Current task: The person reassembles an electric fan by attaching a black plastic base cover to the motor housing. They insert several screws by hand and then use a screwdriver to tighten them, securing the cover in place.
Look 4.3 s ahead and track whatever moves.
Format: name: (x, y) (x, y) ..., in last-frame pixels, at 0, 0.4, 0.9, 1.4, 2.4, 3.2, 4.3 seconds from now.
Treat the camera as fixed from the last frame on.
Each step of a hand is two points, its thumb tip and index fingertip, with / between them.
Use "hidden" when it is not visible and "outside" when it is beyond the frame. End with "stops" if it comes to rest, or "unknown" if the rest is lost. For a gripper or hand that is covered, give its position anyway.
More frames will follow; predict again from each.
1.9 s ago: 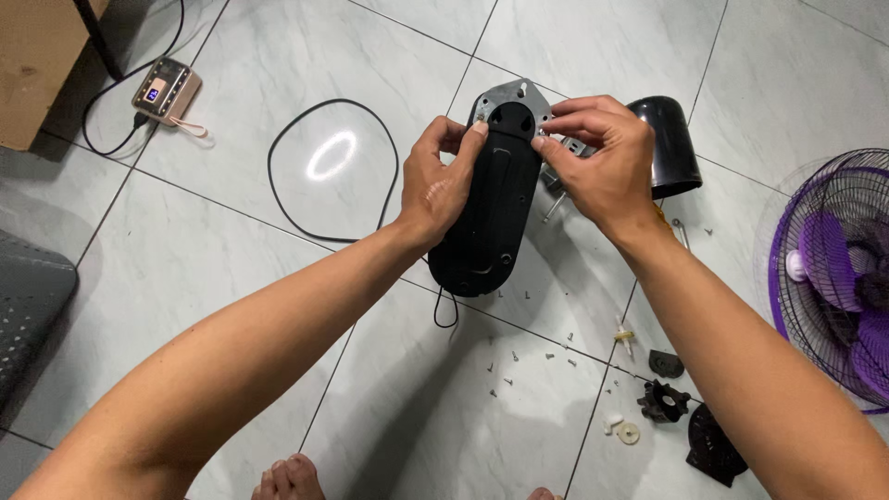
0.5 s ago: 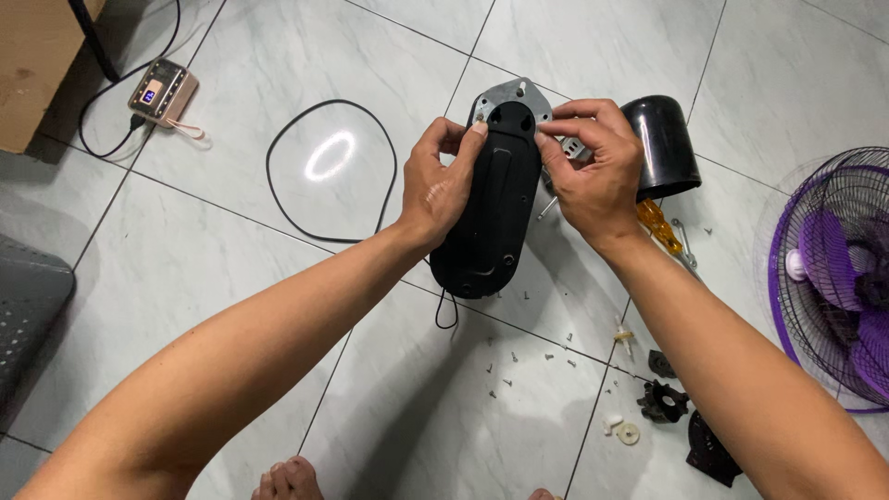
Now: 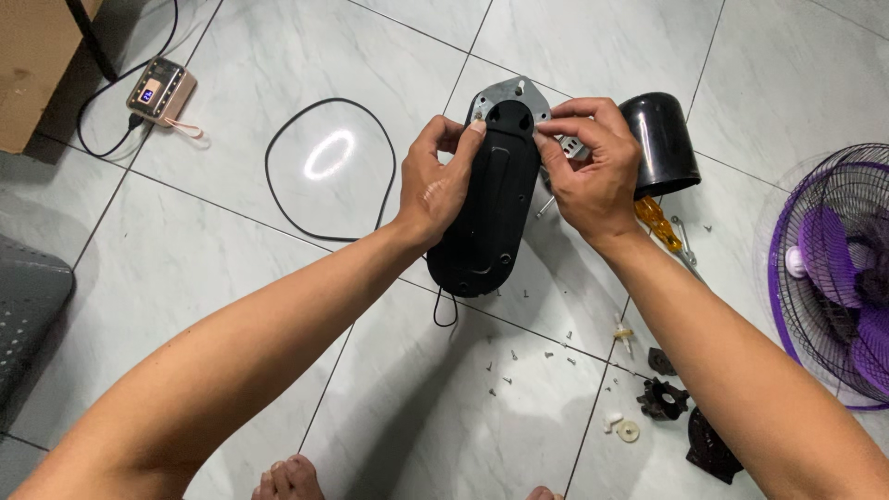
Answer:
small silver screw: (525, 293) (525, 293) (525, 293) (532, 298) (554, 118) stops
right hand: (537, 134)/(537, 128) (540, 137)/(541, 129) (534, 248)/(527, 241) (528, 296)/(528, 297) (556, 113)/(563, 99) (551, 120)/(546, 116) (552, 123)/(550, 118)

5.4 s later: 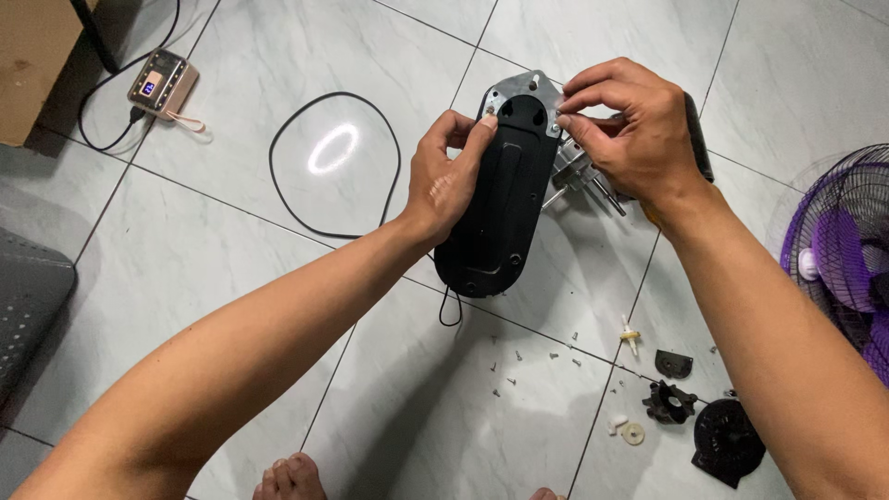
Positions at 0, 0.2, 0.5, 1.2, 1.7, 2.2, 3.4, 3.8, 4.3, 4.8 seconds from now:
small silver screw: hidden hidden hidden hidden hidden (503, 289) (596, 79) (495, 80) (484, 91) (485, 90)
right hand: (560, 118)/(560, 112) (559, 119)/(559, 109) (563, 118)/(558, 113) (560, 116)/(553, 106) (561, 116)/(557, 109) (590, 130)/(594, 118) (603, 91)/(600, 94) (505, 83)/(502, 80) (500, 90)/(493, 92) (509, 93)/(494, 92)

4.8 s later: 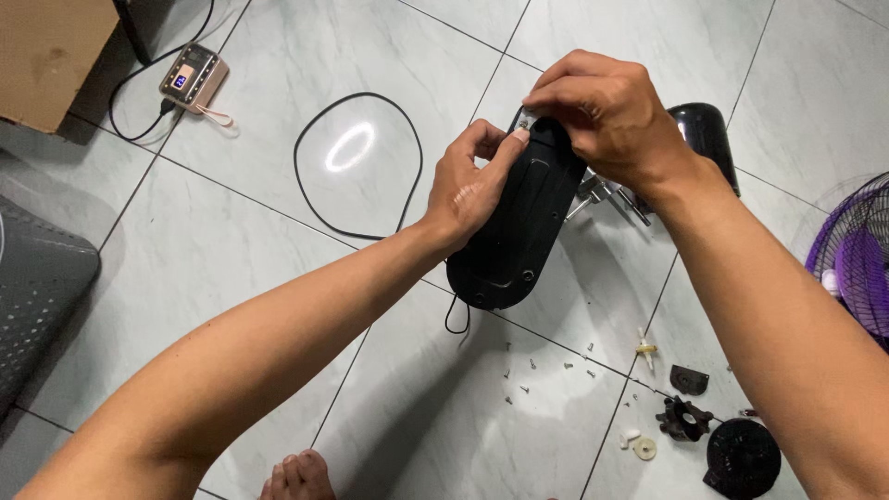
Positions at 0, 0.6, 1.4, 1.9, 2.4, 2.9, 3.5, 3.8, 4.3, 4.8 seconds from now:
small silver screw: hidden hidden hidden hidden hidden hidden (581, 149) (581, 149) (579, 144) (570, 135)
left hand: (525, 135)/(512, 161) (526, 135)/(514, 158) (527, 136)/(516, 158) (526, 136)/(517, 159) (526, 136)/(517, 159) (525, 135)/(515, 156) (521, 133)/(515, 156) (521, 132)/(514, 154) (516, 132)/(510, 156) (506, 126)/(503, 147)
right hand: (543, 108)/(528, 107) (534, 118)/(535, 106) (536, 116)/(537, 108) (541, 120)/(536, 110) (546, 121)/(534, 111) (553, 106)/(548, 81) (574, 90)/(568, 99) (571, 90)/(564, 99) (646, 106)/(607, 122) (544, 215)/(543, 179)

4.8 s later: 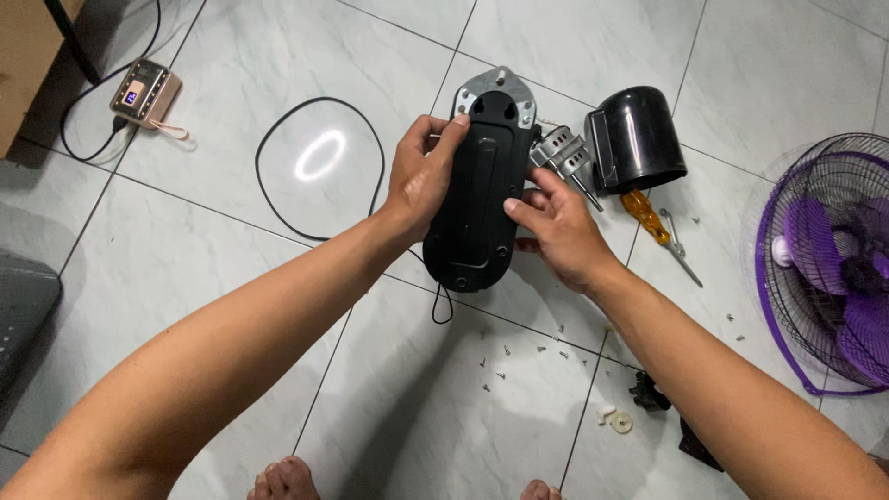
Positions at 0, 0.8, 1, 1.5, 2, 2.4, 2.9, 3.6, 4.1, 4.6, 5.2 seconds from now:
small silver screw: (486, 387) (486, 387) (486, 387) (486, 387) (486, 387) (486, 387) (488, 386) (485, 300) (466, 287) stops
left hand: (462, 116)/(463, 138) (445, 166)/(444, 148) (466, 197)/(451, 159) (464, 211)/(474, 187) (469, 230)/(446, 159) (465, 229)/(445, 160) (458, 220)/(445, 158) (463, 224)/(447, 161) stops
right hand: (507, 201)/(506, 167) (517, 202)/(514, 169) (517, 201)/(514, 168) (507, 205)/(505, 169) (507, 203)/(503, 168) (535, 216)/(534, 210) (486, 402)/(493, 381) (492, 307)/(491, 300) (468, 295)/(468, 291) stops

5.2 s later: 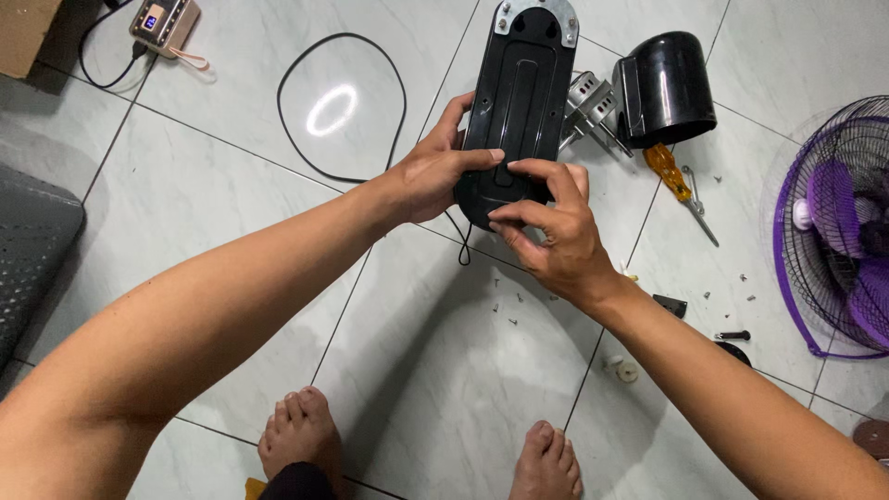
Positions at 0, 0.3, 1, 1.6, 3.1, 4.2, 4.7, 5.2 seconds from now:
small silver screw: (513, 322) (513, 322) (513, 322) (513, 322) (558, 188) (546, 189) stops
right hand: (493, 233)/(493, 222) (489, 236)/(498, 227) (499, 235)/(497, 223) (512, 232)/(517, 211) (558, 192)/(557, 185) (548, 198)/(547, 175) (541, 203)/(547, 188) (543, 201)/(543, 188)

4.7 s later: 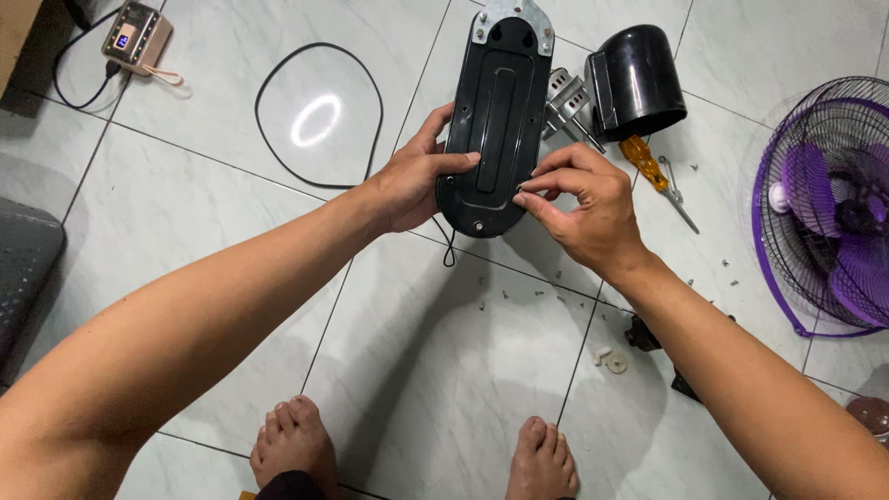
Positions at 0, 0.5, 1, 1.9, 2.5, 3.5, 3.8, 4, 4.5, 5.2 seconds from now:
small silver screw: (482, 306) (482, 306) (482, 306) (486, 307) (504, 150) (449, 167) (453, 174) (452, 171) (453, 173) (451, 179)
left hand: (473, 158)/(464, 100) (470, 157)/(459, 104) (472, 152)/(468, 98) (472, 141)/(471, 97) (457, 121)/(467, 99) stops
right hand: (519, 200)/(523, 185) (521, 198)/(519, 186) (510, 285)/(503, 277) (495, 310)/(488, 305) (519, 156)/(509, 149) (460, 181)/(455, 165) (455, 188)/(459, 174) (462, 190)/(457, 166) (462, 183)/(459, 170) (521, 263)/(527, 251)

